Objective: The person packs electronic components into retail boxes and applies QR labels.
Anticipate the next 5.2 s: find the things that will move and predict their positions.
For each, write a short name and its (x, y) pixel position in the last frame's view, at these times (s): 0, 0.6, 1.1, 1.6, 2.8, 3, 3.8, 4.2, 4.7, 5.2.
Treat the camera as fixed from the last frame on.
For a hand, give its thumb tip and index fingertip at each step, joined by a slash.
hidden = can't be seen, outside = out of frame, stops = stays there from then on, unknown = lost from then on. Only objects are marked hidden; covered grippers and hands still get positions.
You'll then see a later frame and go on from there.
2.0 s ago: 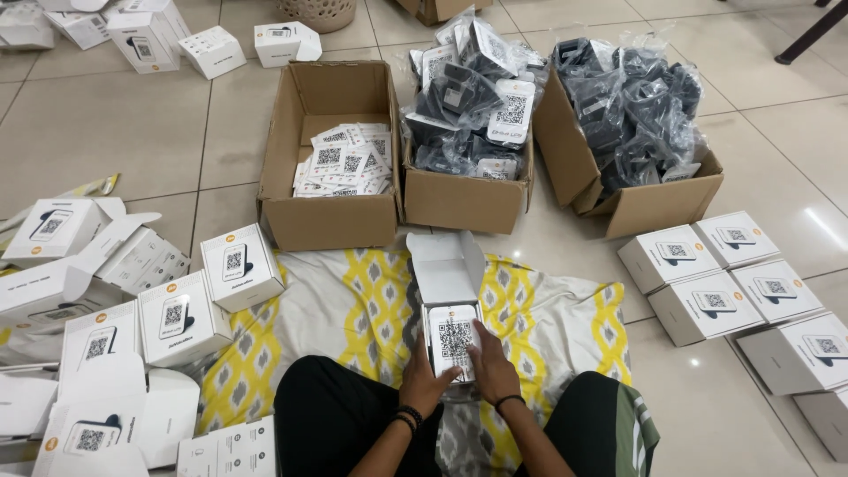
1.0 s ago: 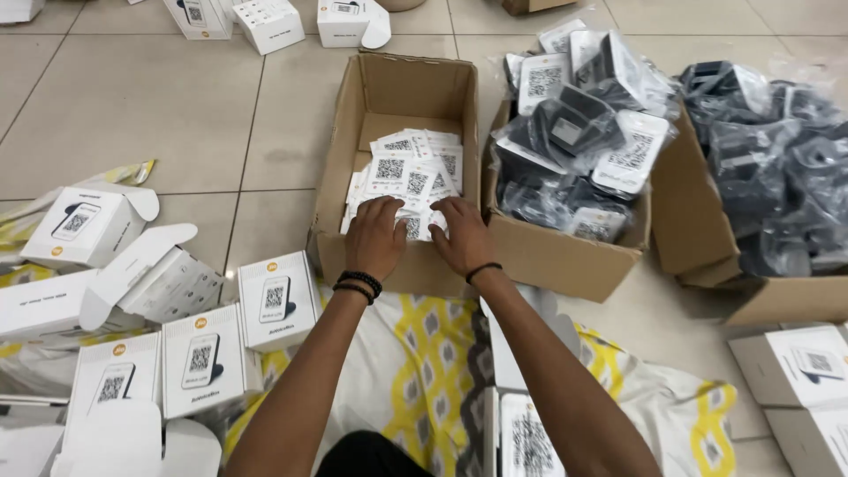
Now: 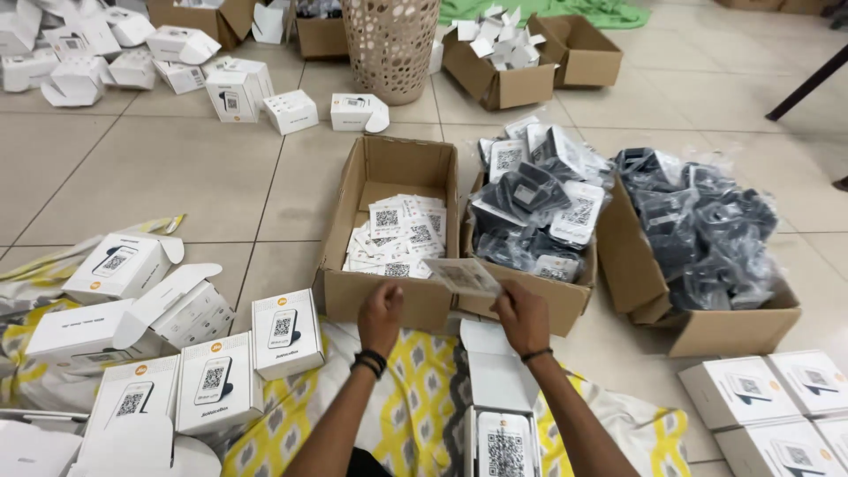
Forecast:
white retail box: (504, 435) (504, 435) (504, 435) (504, 435) (495, 439) (497, 440) (511, 461) (512, 467) (511, 467) outside
QR code card: (462, 276) (498, 446) (502, 450) (497, 451) (496, 456) (496, 456) outside outside hidden hidden
left hand: (402, 290)/(400, 290) (482, 454)/(472, 417) (487, 456)/(486, 424) (490, 456)/(479, 415) (465, 357)/(457, 356) (475, 358)/(466, 362) (475, 457)/(471, 416) (483, 464)/(477, 424) (471, 462)/(470, 439) (492, 450)/(495, 425)
right hand: (503, 293)/(497, 284) outside outside (535, 458)/(534, 428) (539, 374)/(534, 371) (535, 365)/(523, 367) outside/(545, 402) outside/(539, 414) outside/(536, 423) outside/(546, 442)

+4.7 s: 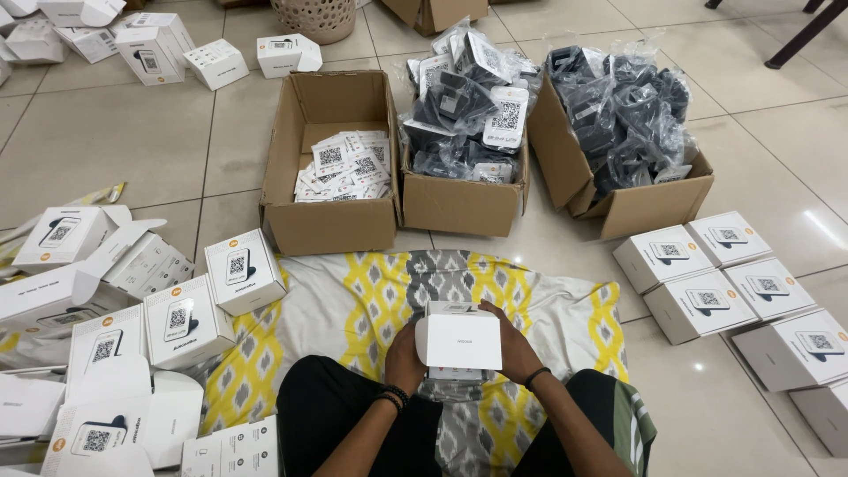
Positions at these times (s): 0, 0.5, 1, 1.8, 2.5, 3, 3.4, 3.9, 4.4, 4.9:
white retail box: (460, 342) (460, 349) (457, 354) (464, 333) (463, 308) (464, 308) (464, 309) (463, 311) (632, 328) (747, 372)
left hand: (429, 348)/(426, 330) (436, 327)/(437, 307) (446, 376)/(455, 366) (445, 337)/(434, 308) (445, 293)/(436, 280) (446, 286)/(436, 279) (444, 287)/(438, 280) (448, 304)/(440, 277) (616, 327)/(624, 304) (707, 346)/(718, 318)
right hand: (473, 353)/(481, 306) (472, 390)/(490, 319) (503, 388)/(503, 355) (498, 328)/(499, 309) (497, 290)/(497, 275) (497, 289)/(497, 276) (501, 287)/(496, 284) (488, 308)/(498, 283) (663, 344)/(666, 333) (765, 392)/(812, 395)

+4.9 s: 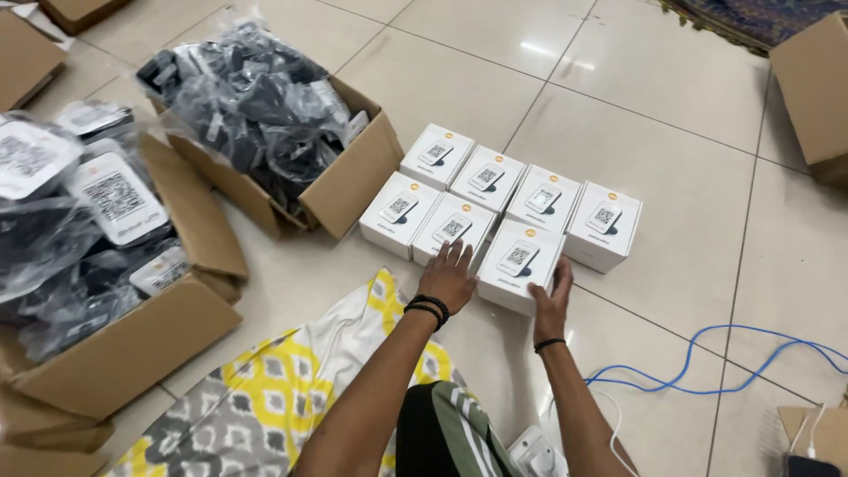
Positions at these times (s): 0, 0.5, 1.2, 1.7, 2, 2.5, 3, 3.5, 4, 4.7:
white retail box: hidden hidden hidden hidden outside outside (291, 459) outside outside outside
left hand: (476, 280)/(468, 247) (451, 311)/(451, 281) outside outside outside outside outside outside outside outside
right hand: (532, 285)/(560, 257) (518, 273)/(544, 251) outside outside outside outside outside outside outside outside

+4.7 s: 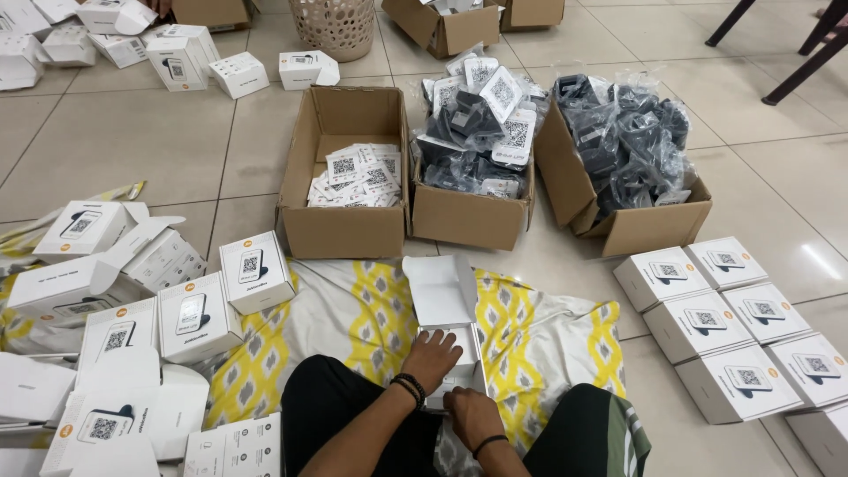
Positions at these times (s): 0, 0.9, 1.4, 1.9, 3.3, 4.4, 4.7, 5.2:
bagged QR speaker device: (468, 119) (468, 119) (462, 121) (468, 135) (467, 340) (441, 418) (446, 403) (463, 365)
left hand: (442, 368)/(452, 355) (471, 169)/(466, 158) (485, 123)/(489, 115) (447, 140)/(439, 125) (463, 306)/(462, 303) (418, 359)/(427, 358) (433, 332)/(443, 335) (451, 351)/(434, 360)
right hand: (454, 409)/(452, 410) (473, 217)/(476, 210) (483, 231)/(484, 224) (515, 219)/(514, 211) (500, 300)/(493, 300) (483, 398)/(476, 382) (461, 397)/(466, 383) (467, 327)/(471, 340)

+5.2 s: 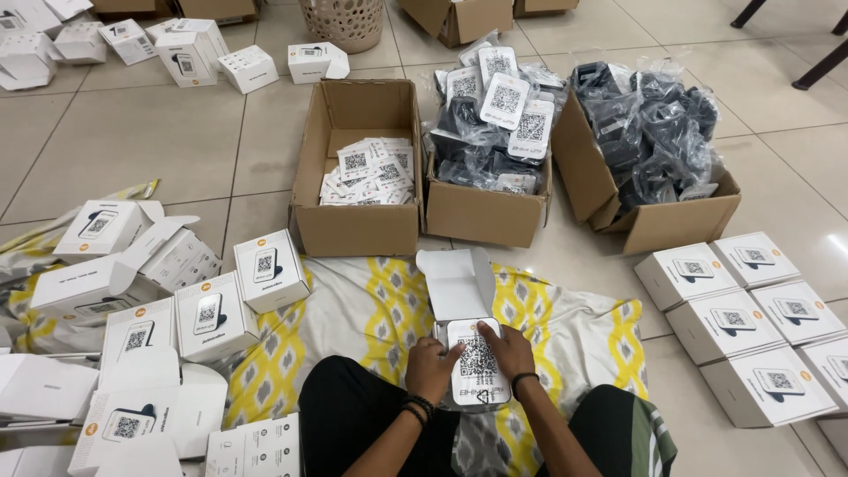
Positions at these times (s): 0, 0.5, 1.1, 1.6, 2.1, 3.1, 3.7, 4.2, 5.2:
QR code card: hidden hidden hidden (366, 180) (354, 177) (467, 349) (467, 349) (467, 349) (466, 381)
left hand: (466, 350)/(448, 357) (452, 346)/(429, 343) (436, 317)/(421, 296) (354, 177)/(348, 165) (336, 164)/(334, 160) (452, 352)/(429, 319) (436, 275)/(427, 275) (442, 323)/(435, 290) (421, 324)/(425, 308)
right hand: (481, 325)/(485, 338) (466, 326)/(481, 311) (456, 313)/(452, 291) (377, 187)/(376, 176) (376, 202)/(378, 186) (482, 322)/(490, 315) (492, 282)/(490, 280) (500, 320)/(503, 281) (474, 391)/(488, 358)

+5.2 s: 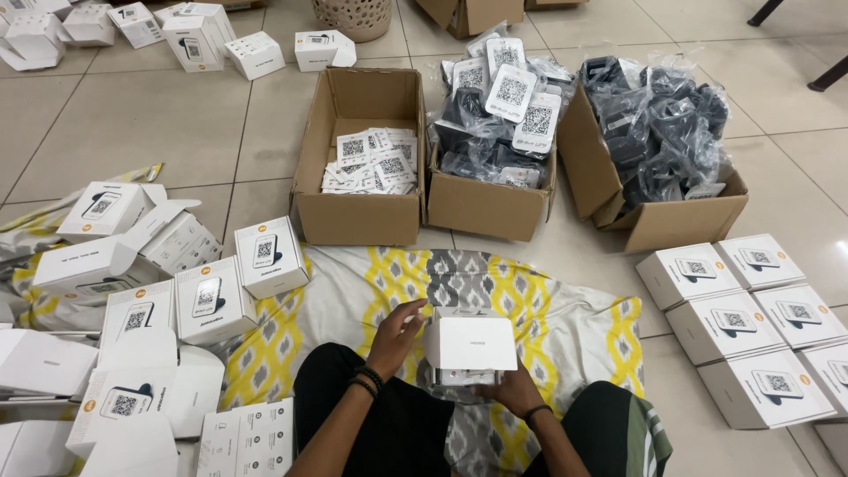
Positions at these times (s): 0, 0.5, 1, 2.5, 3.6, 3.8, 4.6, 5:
white retail box: (469, 351) (466, 364) (463, 352) (468, 326) (469, 321) (536, 324) outside outside
left hand: (422, 319)/(427, 303) (460, 377)/(463, 369) (453, 365)/(431, 342) (439, 308)/(434, 311) (469, 345)/(461, 299) (528, 350)/(533, 300) (754, 446)/(786, 420) (678, 399)/(698, 378)
right hand: (474, 388)/(489, 355) (543, 370)/(540, 355) (489, 364)/(499, 341) (506, 313)/(503, 308) (482, 353)/(495, 297) (542, 362)/(563, 308) outside/(835, 476) (763, 440)/(802, 429)

